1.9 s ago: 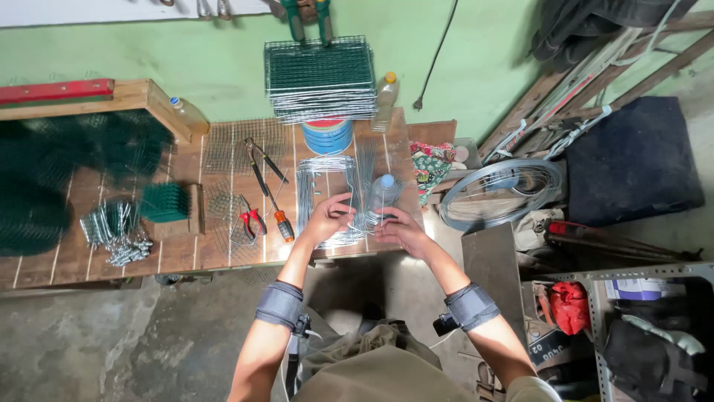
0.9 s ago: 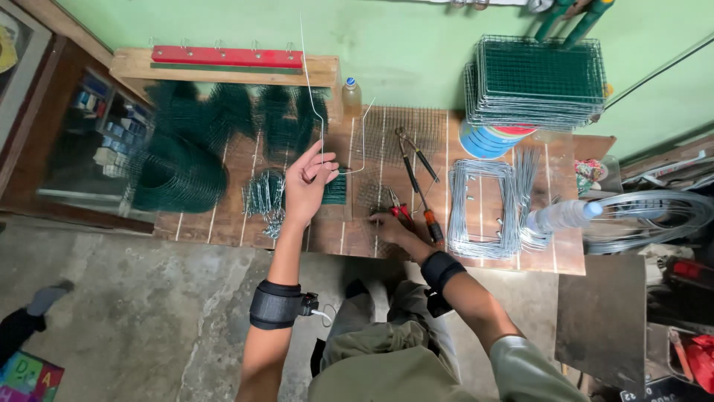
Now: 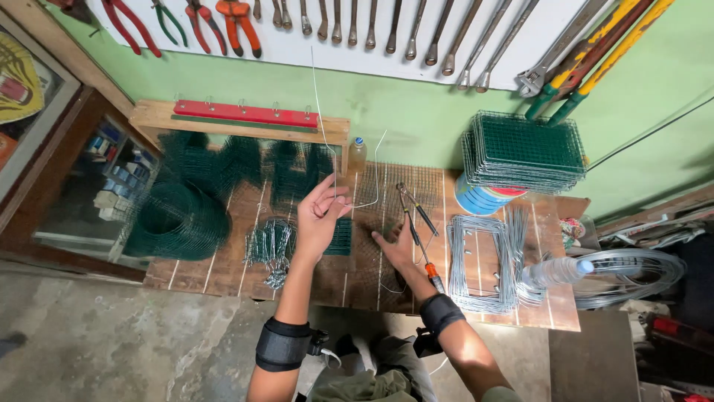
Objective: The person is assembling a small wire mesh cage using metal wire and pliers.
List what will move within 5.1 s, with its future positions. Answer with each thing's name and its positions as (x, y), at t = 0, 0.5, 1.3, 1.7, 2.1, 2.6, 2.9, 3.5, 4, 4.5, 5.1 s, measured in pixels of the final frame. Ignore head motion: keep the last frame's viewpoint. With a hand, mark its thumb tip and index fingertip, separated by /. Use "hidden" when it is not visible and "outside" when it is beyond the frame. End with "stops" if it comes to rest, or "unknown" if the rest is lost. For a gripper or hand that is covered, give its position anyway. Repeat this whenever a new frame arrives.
bent silver wire frame: (351, 199) (346, 198) (353, 186) (352, 191) (333, 183) (310, 181) (306, 181) (277, 181) (267, 183) (262, 187) (254, 193)
small wire mesh piece: (375, 243) (340, 191) (363, 130) (349, 131) (305, 123) (257, 120) (241, 123) (182, 124) (161, 131) (137, 143) (112, 154)
left hand: (341, 199)/(336, 175) (337, 198)/(332, 174) (342, 184)/(336, 160) (337, 184)/(337, 165) (316, 172)/(321, 154) (290, 168)/(297, 151) (285, 170)/(293, 154) (283, 179)/(249, 143) (279, 186)/(251, 148) (278, 192)/(251, 153) (268, 195)/(248, 156)
right hand: (374, 234)/(405, 211) (377, 183)/(391, 165) (391, 172)/(394, 163) (383, 168)/(383, 157) (363, 162)/(365, 150) (336, 161)/(342, 148) (332, 162)/(338, 152) (312, 167)/(323, 156) (307, 162)/(309, 152) (301, 170)/(301, 162) (299, 173)/(295, 167)

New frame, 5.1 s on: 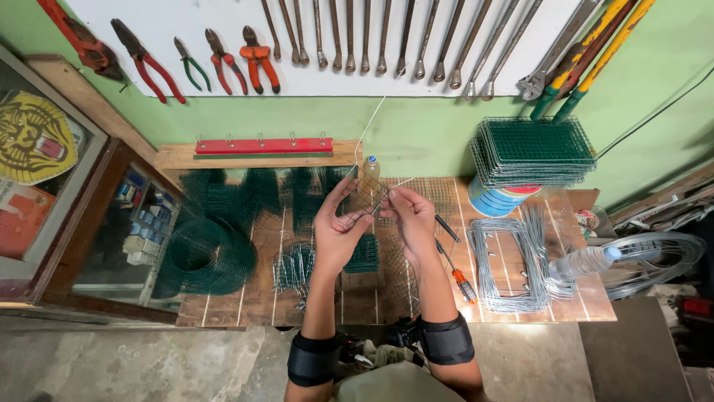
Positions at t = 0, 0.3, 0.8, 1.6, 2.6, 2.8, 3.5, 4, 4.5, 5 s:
left hand: (369, 217)/(348, 177) (364, 218)/(345, 180) (364, 220)/(344, 179) (358, 224)/(342, 182) (355, 230)/(337, 184) (355, 232)/(338, 185) (357, 232)/(342, 187) (356, 228)/(338, 186) (362, 229)/(344, 186) (368, 230)/(347, 187)
right hand: (394, 194)/(388, 187) (389, 197)/(384, 191) (394, 201)/(389, 188) (390, 214)/(384, 202) (387, 214)/(378, 199) (386, 215)/(377, 200) (388, 212)/(381, 201) (388, 209)/(405, 188) (389, 206)/(407, 189) (395, 205)/(407, 191)

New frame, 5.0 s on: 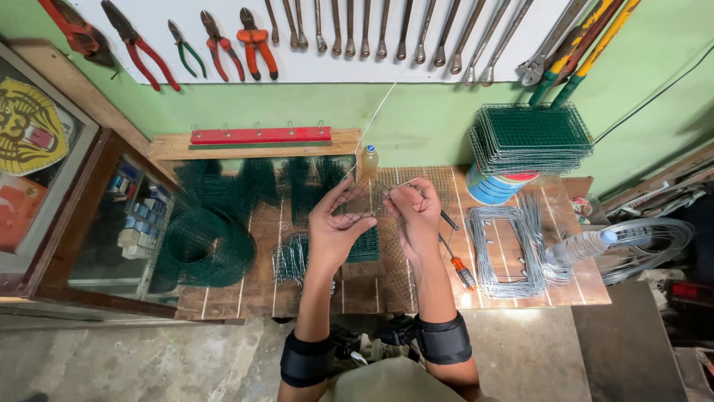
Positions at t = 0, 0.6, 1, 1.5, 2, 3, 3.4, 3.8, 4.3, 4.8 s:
bent silver wire frame: (353, 210) (353, 210) (352, 210) (357, 209) (370, 201) (405, 201) (421, 205) (428, 211) (428, 215) (431, 217)
small wire mesh piece: (359, 200) (359, 201) (360, 201) (363, 199) (374, 193) (408, 194) (423, 197) (431, 202) (431, 205) (435, 208)
red-handled needle-nose pliers: (427, 261) (427, 261) (427, 261) (427, 261) (420, 260) (459, 208) (495, 207) (500, 210) (494, 212) (492, 207)
left hand: (372, 220)/(349, 177) (371, 222)/(350, 178) (375, 224)/(355, 182) (373, 220)/(353, 181) (386, 213)/(362, 174) (418, 213)/(395, 173) (435, 219)/(416, 178) (441, 223)/(423, 180) (441, 233)/(421, 184) (445, 239)/(430, 188)
right hand: (398, 195)/(410, 180) (398, 196)/(411, 179) (397, 198)/(414, 191) (417, 197)/(423, 181) (416, 270)/(422, 266) (449, 200)/(443, 207) (468, 202)/(466, 202) (471, 205)/(472, 205) (463, 209)/(473, 207) (463, 207)/(469, 195)

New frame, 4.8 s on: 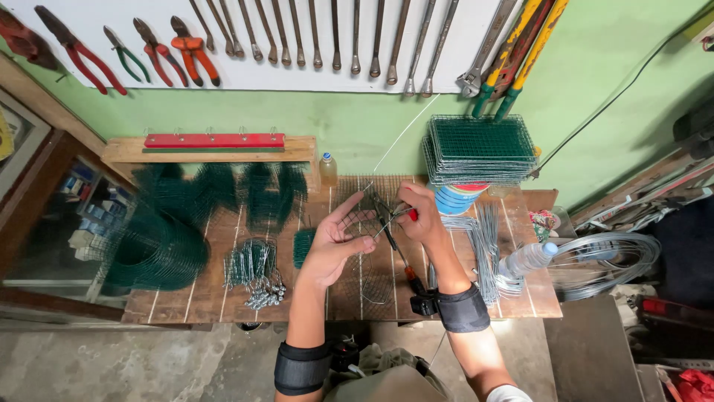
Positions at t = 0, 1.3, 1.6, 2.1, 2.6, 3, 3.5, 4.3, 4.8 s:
bent silver wire frame: (359, 223) (345, 206) (344, 204) (346, 212) (353, 216) (348, 215) (358, 219) (359, 235) (373, 232)
small wire mesh piece: (364, 214) (348, 202) (348, 202) (350, 204) (355, 204) (351, 205) (362, 204) (366, 213) (373, 210)
red-handled needle-nose pliers: (409, 213) (380, 207) (378, 208) (377, 213) (378, 222) (388, 217) (417, 213) (426, 212) (428, 208)
left hand: (370, 245)/(362, 194) (348, 215)/(340, 197) (353, 219)/(334, 189) (362, 226)/(333, 185) (365, 232)/(343, 188) (359, 228)/(333, 185) (376, 235)/(351, 188) (362, 222)/(341, 184) (361, 227)/(359, 214)
right hand: (398, 215)/(405, 202) (377, 200)/(379, 213) (377, 201)/(375, 218) (385, 202)/(374, 218) (388, 204)/(371, 218) (403, 200)/(376, 201) (399, 205)/(396, 202) (408, 206)/(409, 206) (419, 197)/(408, 204)

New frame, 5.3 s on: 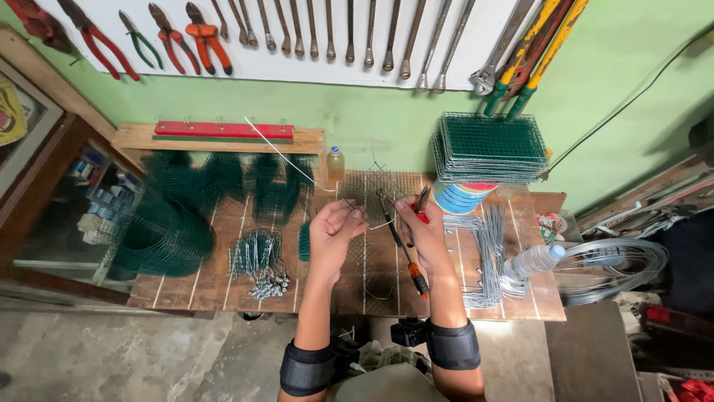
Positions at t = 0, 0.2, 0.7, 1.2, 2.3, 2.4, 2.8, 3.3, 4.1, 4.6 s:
bent silver wire frame: (368, 221) (360, 219) (324, 195) (288, 188) (278, 190) (279, 190) (279, 190) (279, 196) (270, 195) (268, 198)
small wire mesh piece: (374, 194) (365, 192) (334, 173) (299, 164) (286, 172) (286, 172) (285, 171) (284, 176) (270, 175) (271, 178)
red-handled needle-nose pliers: (419, 210) (414, 206) (381, 179) (352, 163) (337, 161) (338, 161) (338, 162) (338, 164) (322, 214) (316, 213)
left hand: (357, 213)/(356, 202) (350, 210)/(346, 203) (321, 196)/(311, 188) (280, 187)/(272, 178) (277, 192)/(278, 184) (279, 194)/(279, 185) (280, 193)/(278, 186) (289, 196)/(286, 186) (279, 195)/(272, 184) (281, 197)/(275, 186)
right hand: (399, 205)/(401, 208) (395, 199)/(395, 204) (364, 175)/(365, 177) (336, 157)/(328, 156) (322, 158)/(317, 158) (321, 157)/(317, 157) (318, 154)/(318, 158) (318, 157)/(318, 161) (303, 207)/(298, 191) (311, 216)/(295, 194)

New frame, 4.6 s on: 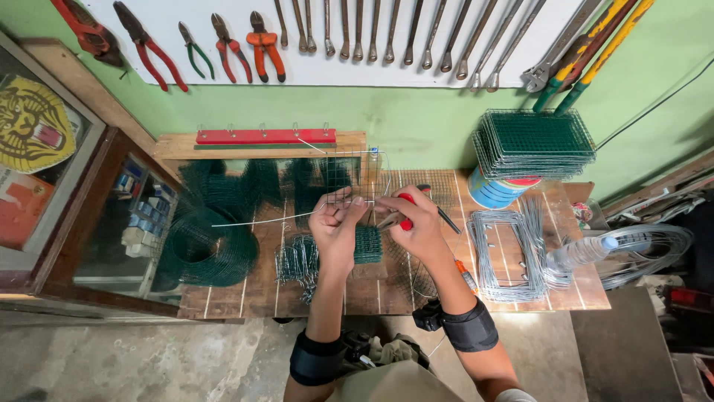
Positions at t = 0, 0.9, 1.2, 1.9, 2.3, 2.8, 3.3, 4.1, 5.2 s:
bent silver wire frame: (348, 202) (352, 203) (349, 203) (360, 208) (365, 194) (374, 184) (399, 181) (431, 189) (463, 193)
small wire mesh piece: (350, 182) (352, 181) (350, 180) (362, 187) (373, 186) (372, 183) (403, 180) (434, 186) (466, 189)
red-handled needle-nose pliers: (399, 217) (391, 220) (390, 221) (427, 186) (435, 182) (423, 215) (446, 215) (478, 219) (514, 224)
left hand: (360, 201)/(351, 190) (357, 202)/(347, 193) (357, 202)/(348, 194) (367, 210)/(358, 200) (369, 206)/(343, 181) (387, 204)/(367, 174) (408, 206)/(393, 180) (441, 213)/(429, 195) (481, 218)/(474, 202)
right hand: (392, 219)/(380, 198) (386, 219)/(376, 200) (383, 217)/(375, 201) (402, 178)/(399, 169) (407, 176)/(405, 176) (416, 219)/(400, 206) (437, 217)/(426, 203) (448, 216)/(466, 199) (493, 216)/(500, 220)

